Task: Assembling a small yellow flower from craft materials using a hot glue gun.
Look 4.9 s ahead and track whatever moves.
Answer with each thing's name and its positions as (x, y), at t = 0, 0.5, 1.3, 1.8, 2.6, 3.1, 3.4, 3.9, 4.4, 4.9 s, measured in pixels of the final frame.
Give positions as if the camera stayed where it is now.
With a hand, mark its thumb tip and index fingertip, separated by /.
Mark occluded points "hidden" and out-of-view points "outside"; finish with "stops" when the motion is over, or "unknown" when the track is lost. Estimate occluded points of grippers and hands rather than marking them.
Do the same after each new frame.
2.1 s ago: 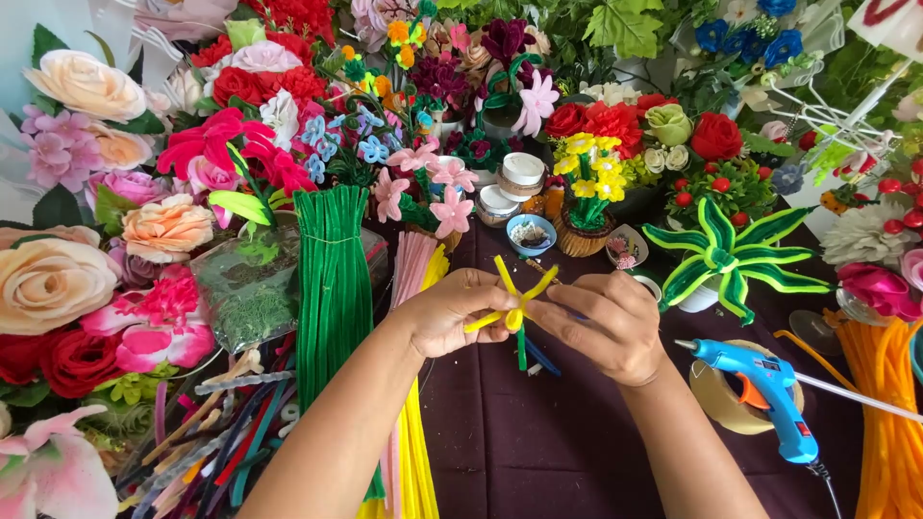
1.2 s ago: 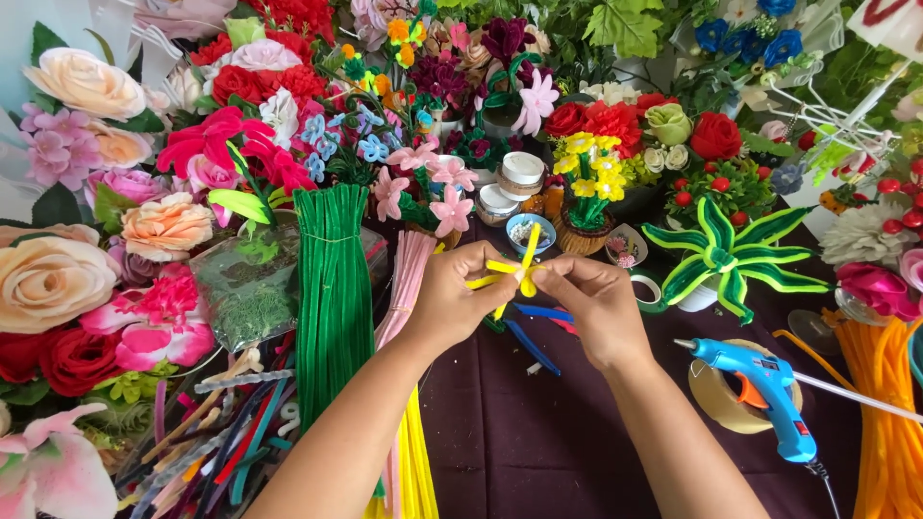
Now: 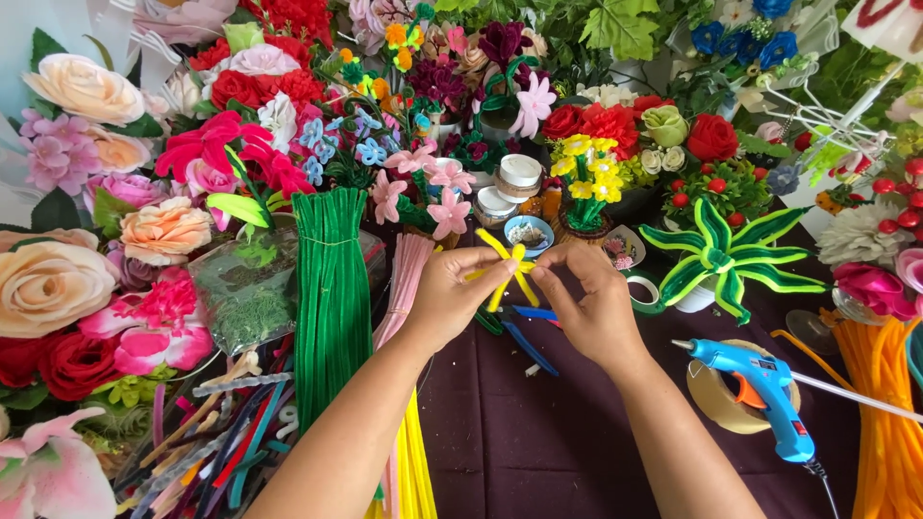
right hand: (535, 264)/(535, 268) (542, 267)/(533, 274) (521, 273)/(527, 261) (521, 279)/(522, 274) (530, 295)/(517, 285) (526, 279)/(528, 281) (527, 278)/(530, 277) (528, 277)/(535, 265) (535, 277)/(539, 275) (535, 265)/(532, 273)

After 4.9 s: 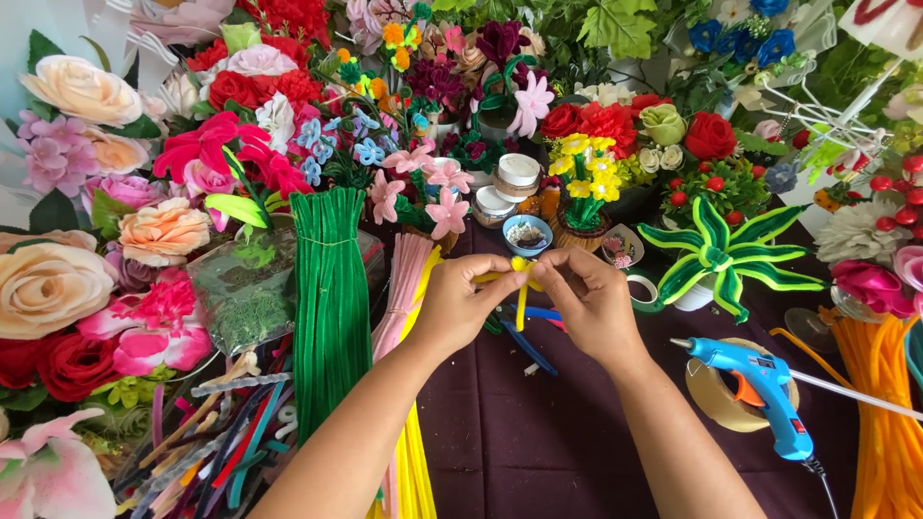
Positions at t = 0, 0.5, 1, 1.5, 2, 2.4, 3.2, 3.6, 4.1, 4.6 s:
small yellow pipe cleaner flower with green stem: (525, 270) (520, 267) (526, 269) (513, 263) (519, 290) (519, 291) (524, 269) (523, 267) (522, 274) (520, 275)
left hand: (526, 275)/(528, 274) (522, 272)/(525, 273) (523, 273)/(527, 269) (512, 266)/(517, 267) (518, 291)/(524, 290) (518, 292)/(523, 291) (524, 274)/(528, 263) (522, 274)/(526, 262) (523, 284)/(526, 278) (518, 277)/(523, 273)
right hand: (533, 265)/(530, 273) (529, 273)/(529, 270) (537, 273)/(538, 278) (545, 256)/(539, 257) (534, 297)/(530, 297) (529, 294)/(530, 297) (539, 268)/(537, 263) (536, 268)/(533, 277) (537, 272)/(533, 270) (528, 274)/(517, 266)

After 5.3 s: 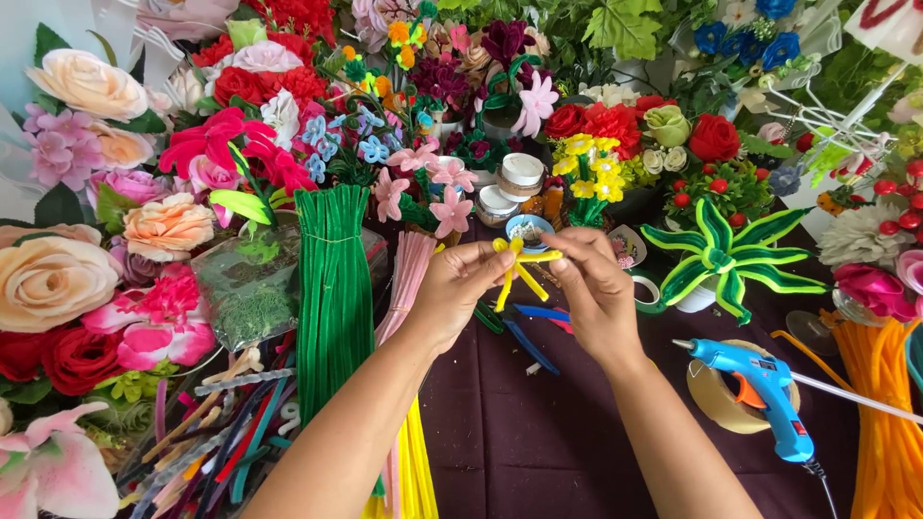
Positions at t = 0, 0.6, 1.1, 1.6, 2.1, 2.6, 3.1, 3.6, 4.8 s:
small yellow pipe cleaner flower with green stem: (512, 255) (523, 268) (524, 267) (527, 267) stops
left hand: (516, 255)/(522, 254) (526, 266)/(532, 269) (520, 263)/(533, 263) (531, 275)/(537, 267) (530, 274)/(533, 274) (528, 265)/(535, 268) (525, 273)/(531, 277) (527, 273)/(527, 278) (533, 266)/(531, 264)
right hand: (556, 261)/(545, 235) (535, 295)/(528, 291) (527, 283)/(532, 277) (532, 280)/(536, 274) (530, 278)/(534, 267) (526, 277)/(530, 261) (538, 272)/(539, 269) (538, 274)/(541, 286) (538, 265)/(536, 271)

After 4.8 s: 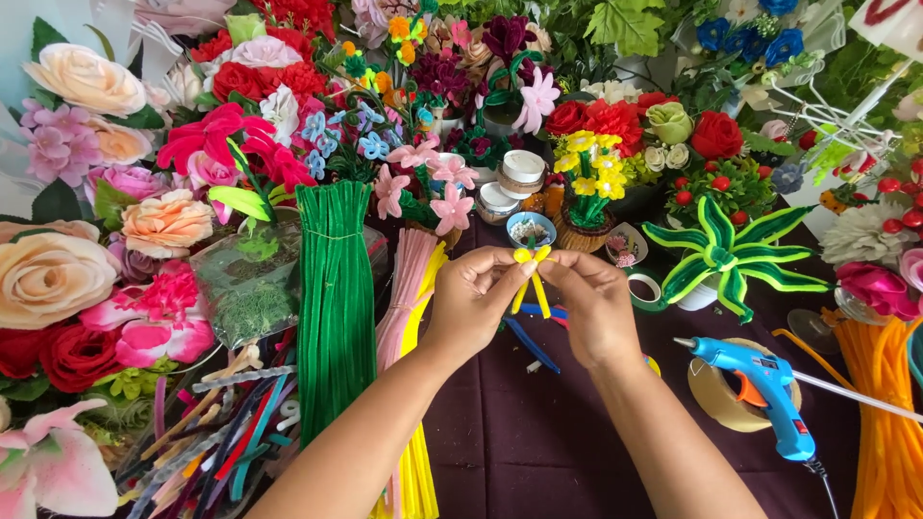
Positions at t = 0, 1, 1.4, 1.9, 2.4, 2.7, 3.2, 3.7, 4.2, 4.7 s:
small yellow pipe cleaner flower with green stem: (531, 261) (528, 266) (508, 245) (517, 255) (522, 260) (525, 261) (527, 260) (530, 264) (529, 263) (525, 258)
left hand: (534, 264)/(532, 263) (531, 275)/(533, 265) (511, 249)/(511, 241) (518, 260)/(519, 256) (523, 262)/(524, 255) (524, 261)/(528, 253) (529, 269)/(531, 255) (533, 271)/(537, 260) (530, 270)/(535, 258) (528, 268)/(530, 254)
right hand: (539, 264)/(538, 269) (547, 263)/(541, 269) (539, 273)/(521, 265) (528, 285)/(510, 274) (534, 290)/(524, 283) (527, 279)/(529, 277) (532, 277)/(543, 255) (543, 264)/(543, 269) (548, 253)/(538, 262) (530, 269)/(531, 267)

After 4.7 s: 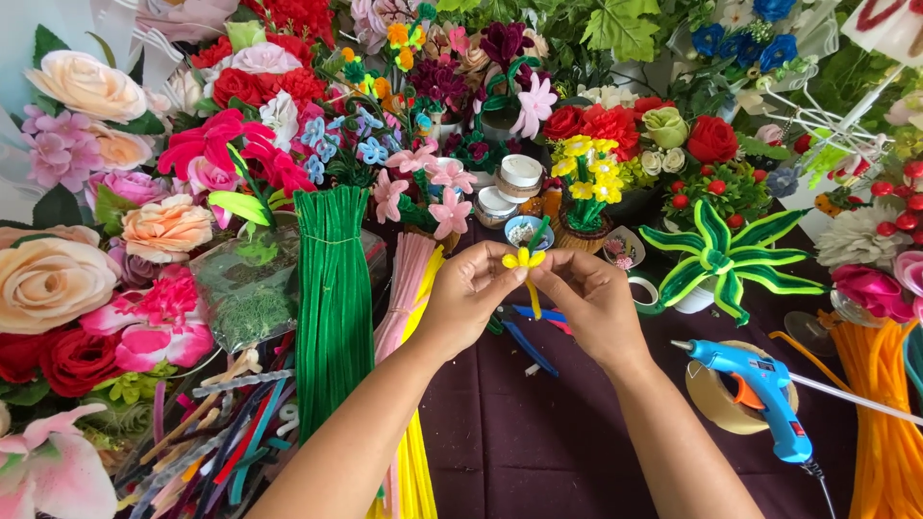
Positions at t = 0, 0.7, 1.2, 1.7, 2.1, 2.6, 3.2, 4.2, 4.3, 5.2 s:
left hand: (527, 271)/(528, 257) (529, 278)/(531, 267) (537, 289)/(542, 279) (527, 277)/(536, 266) (522, 264)/(528, 254) (530, 270)/(532, 262) (517, 278)/(520, 272) (523, 267)/(523, 262) (522, 265)/(524, 262) (517, 255)/(515, 243)
right hand: (529, 272)/(529, 270) (530, 269)/(528, 266) (538, 277)/(537, 275) (544, 273)/(535, 270) (535, 270)/(537, 258) (534, 267)/(545, 277) (547, 273)/(533, 269) (536, 265)/(531, 274) (535, 264)/(530, 270) (514, 282)/(529, 264)

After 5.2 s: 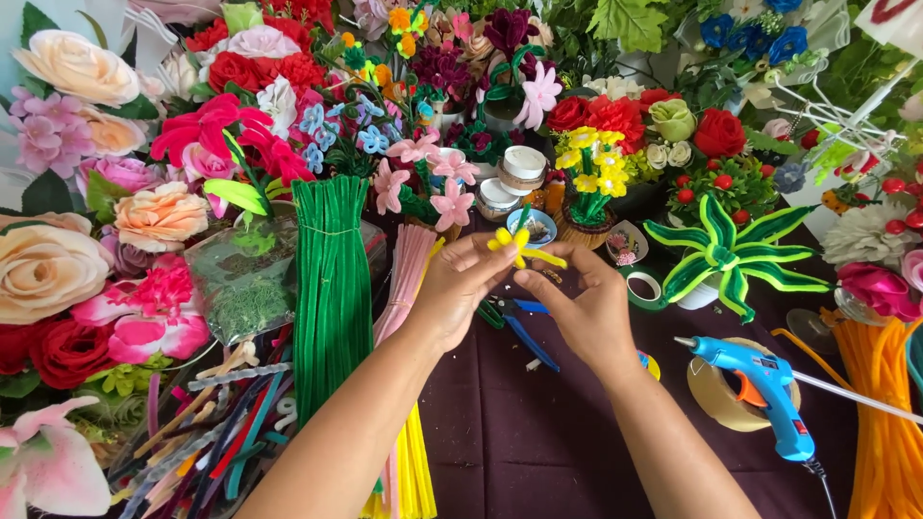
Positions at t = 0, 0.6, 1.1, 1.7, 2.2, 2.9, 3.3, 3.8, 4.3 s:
small yellow pipe cleaner flower with green stem: (512, 245) (520, 256) (524, 253) (517, 254) (520, 262) (528, 286) (526, 280) (528, 275) (528, 270)
left hand: (520, 250)/(518, 238) (525, 268)/(528, 250) (524, 257)/(527, 248) (522, 255)/(524, 247) (524, 261)/(526, 251) (542, 287)/(544, 274) (526, 266)/(537, 261) (536, 283)/(541, 269) (531, 279)/(539, 261)
right hand: (516, 278)/(532, 259) (532, 266)/(533, 264) (528, 258)/(529, 279) (523, 266)/(518, 271) (565, 250)/(545, 237) (550, 295)/(549, 293) (542, 292)/(542, 289) (536, 286)/(538, 285) (537, 281)/(537, 274)

